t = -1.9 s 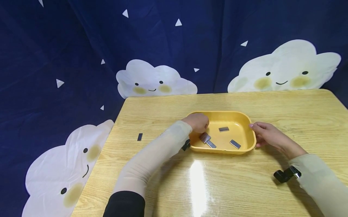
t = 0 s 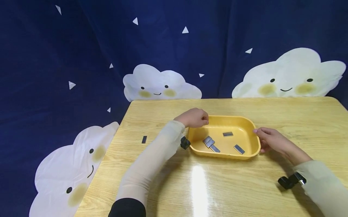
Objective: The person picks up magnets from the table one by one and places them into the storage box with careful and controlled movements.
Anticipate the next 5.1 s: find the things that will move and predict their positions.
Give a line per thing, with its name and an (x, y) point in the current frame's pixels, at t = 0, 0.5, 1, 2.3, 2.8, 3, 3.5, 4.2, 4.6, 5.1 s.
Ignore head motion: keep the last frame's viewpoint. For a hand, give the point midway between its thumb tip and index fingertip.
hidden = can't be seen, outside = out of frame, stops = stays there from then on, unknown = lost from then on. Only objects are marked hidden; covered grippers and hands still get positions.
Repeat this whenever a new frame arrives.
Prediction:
small rectangular metal magnet: (144, 139) (144, 139) (144, 139) (144, 139) (145, 140) (145, 139) (145, 137) (145, 136) (148, 135) (153, 130)
left hand: (208, 124) (197, 119) (180, 121) (141, 133) (146, 140) (146, 141) (145, 140) (147, 140) (149, 137) (155, 130)

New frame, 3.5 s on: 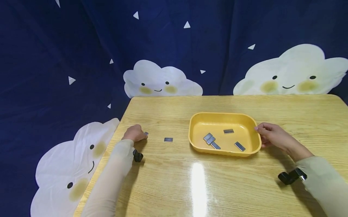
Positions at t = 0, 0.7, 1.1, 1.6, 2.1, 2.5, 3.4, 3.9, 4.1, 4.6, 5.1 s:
small rectangular metal magnet: (146, 134) (146, 133) (149, 132) (153, 126) (160, 126) (165, 125) (182, 118) (199, 112) (207, 111) (222, 113) (225, 121)
left hand: (146, 137) (147, 136) (149, 134) (156, 127) (164, 124) (168, 122) (186, 116) (202, 112) (210, 111) (224, 113) (226, 121)

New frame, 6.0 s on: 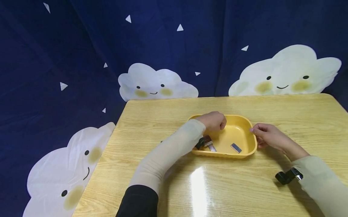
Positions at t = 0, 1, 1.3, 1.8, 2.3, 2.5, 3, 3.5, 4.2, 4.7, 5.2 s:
left hand: (220, 128) (217, 127) (215, 125) (210, 122) (204, 117) (200, 117) (190, 118) (177, 127) (170, 141) (168, 143) (167, 144)

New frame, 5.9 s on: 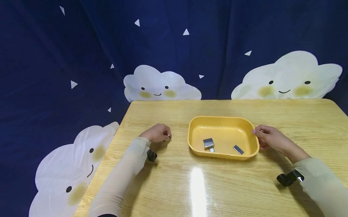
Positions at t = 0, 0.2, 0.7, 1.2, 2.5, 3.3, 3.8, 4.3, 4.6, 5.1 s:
small rectangular metal magnet: (169, 137) (171, 135) (175, 129) (190, 120) (219, 119) (227, 126) (228, 128) (227, 129) (226, 131) (225, 133)
left hand: (171, 139) (172, 136) (176, 129) (190, 121) (218, 120) (226, 126) (227, 129) (225, 131) (225, 133) (223, 134)

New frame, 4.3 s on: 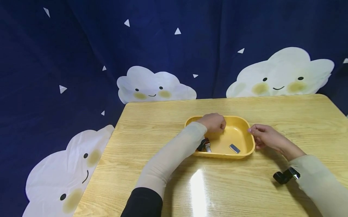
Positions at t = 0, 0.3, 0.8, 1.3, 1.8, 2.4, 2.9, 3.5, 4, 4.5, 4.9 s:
yellow plastic storage box: (220, 137) (220, 137) (220, 137) (220, 137) (220, 137) (220, 137) (220, 137) (219, 137) (219, 134) (217, 125) (216, 117)
small rectangular metal magnet: (220, 131) (219, 133) (217, 135) stops
left hand: (221, 130) (220, 132) (219, 133) (218, 132) (218, 121) (188, 117) (177, 135) (175, 142) (179, 142) stops
right hand: (249, 133) (249, 133) (249, 133) (249, 132) (249, 133) (248, 133) (248, 136) (248, 134) (247, 131) (244, 122) (243, 114)

